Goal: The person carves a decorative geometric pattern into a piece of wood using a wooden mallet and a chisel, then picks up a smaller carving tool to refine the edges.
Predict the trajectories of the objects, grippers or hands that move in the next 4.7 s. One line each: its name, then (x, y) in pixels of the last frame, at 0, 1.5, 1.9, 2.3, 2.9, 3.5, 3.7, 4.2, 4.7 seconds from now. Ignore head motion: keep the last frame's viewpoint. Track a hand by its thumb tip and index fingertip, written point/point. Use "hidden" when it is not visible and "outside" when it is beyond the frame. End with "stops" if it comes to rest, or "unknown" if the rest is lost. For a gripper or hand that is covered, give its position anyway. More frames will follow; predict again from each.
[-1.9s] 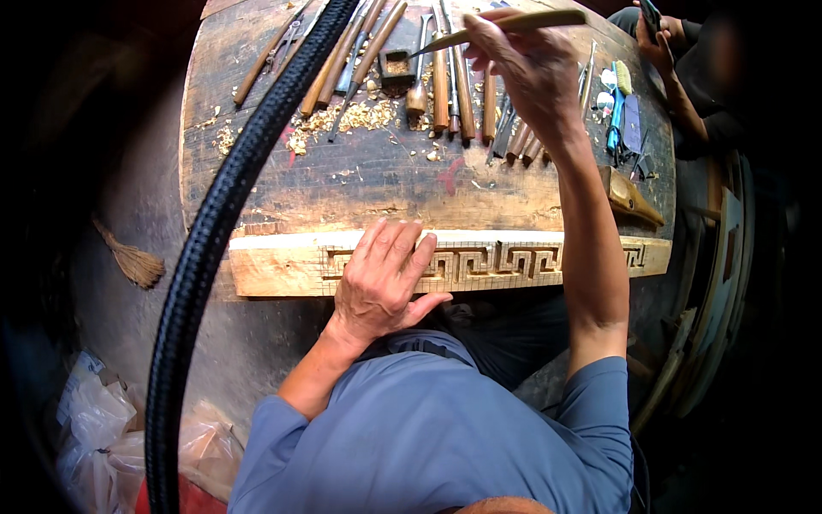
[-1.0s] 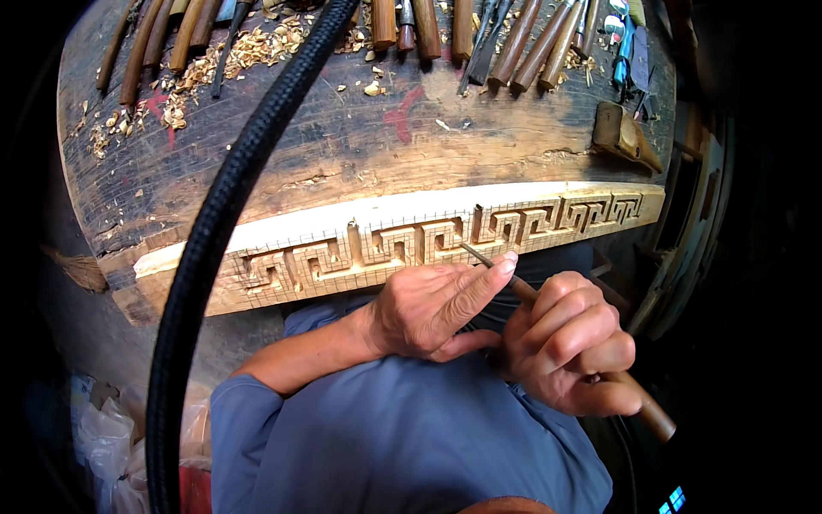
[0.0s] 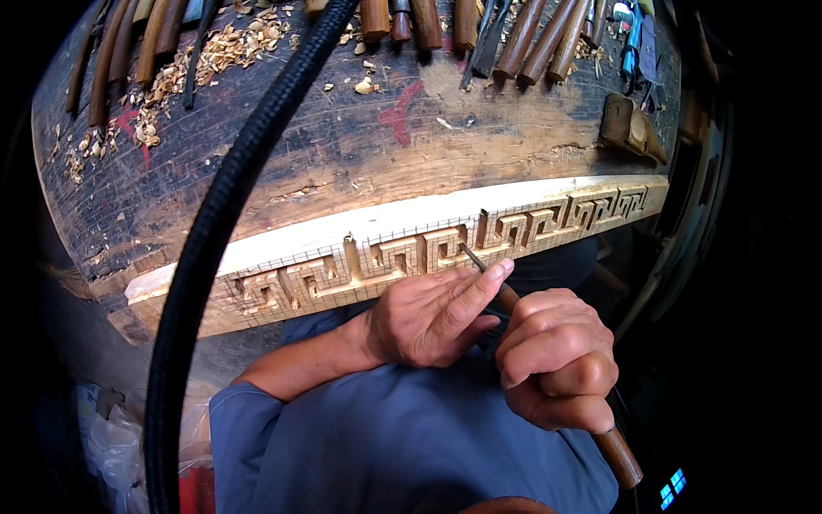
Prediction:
small carving chisel with long wooden handle: (555, 357) (546, 361) (530, 358) (535, 349) (548, 345) (549, 357) (548, 353) (553, 339) (557, 367)
left hand: (498, 326)/(499, 267) (490, 313)/(500, 274) (486, 309)/(491, 266) (494, 320)/(506, 287) (494, 309)/(497, 279) (498, 322)/(495, 276) (499, 323)/(494, 276) (500, 316)/(497, 272) (498, 319)/(508, 276)
right hand: (604, 447)/(539, 381) (589, 442)/(531, 380) (569, 427)/(514, 369) (573, 470)/(540, 400) (595, 473)/(548, 387) (591, 482)/(543, 388) (589, 466)/(541, 385) (609, 435)/(547, 376) (583, 481)/(557, 423)

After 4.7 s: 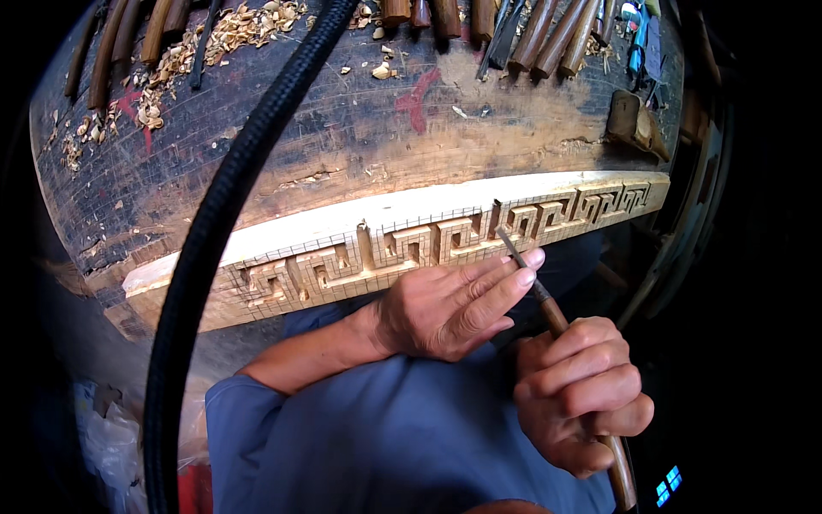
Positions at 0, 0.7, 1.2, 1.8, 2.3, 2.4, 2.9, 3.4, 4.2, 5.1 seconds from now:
small carving chisel with long wooden handle: (578, 360) (567, 347) (561, 349) (541, 356) (532, 373) (535, 374) (539, 366) (527, 353) (527, 354) (532, 366)
left hand: (511, 316)/(525, 268) (500, 299)/(514, 265) (502, 305)/(508, 258) (491, 298)/(498, 265) (480, 312)/(515, 296) (480, 316)/(512, 297) (475, 282)/(512, 265) (475, 262)/(514, 254) (476, 265)/(509, 254) (456, 281)/(477, 252)
right hand: (613, 476)/(582, 417) (626, 438)/(566, 384) (623, 426)/(557, 373) (564, 450)/(530, 381) (549, 478)/(525, 410) (546, 480)/(525, 412) (557, 472)/(529, 403) (547, 451)/(523, 389) (547, 449)/(518, 382) (561, 458)/(507, 374)

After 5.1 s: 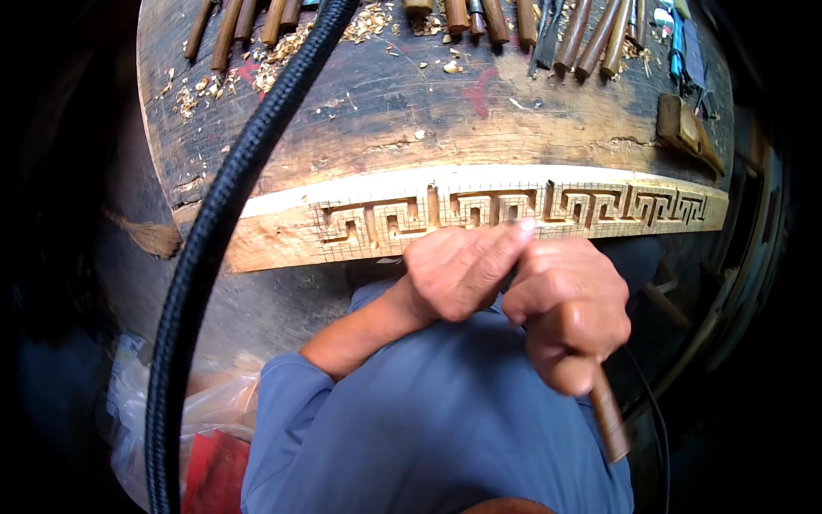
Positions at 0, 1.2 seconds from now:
small carving chisel with long wooden handle: (573, 326) (555, 313)
left hand: (511, 253)/(527, 217) (494, 266)/(501, 228)
right hand: (593, 414)/(548, 332) (607, 363)/(544, 345)

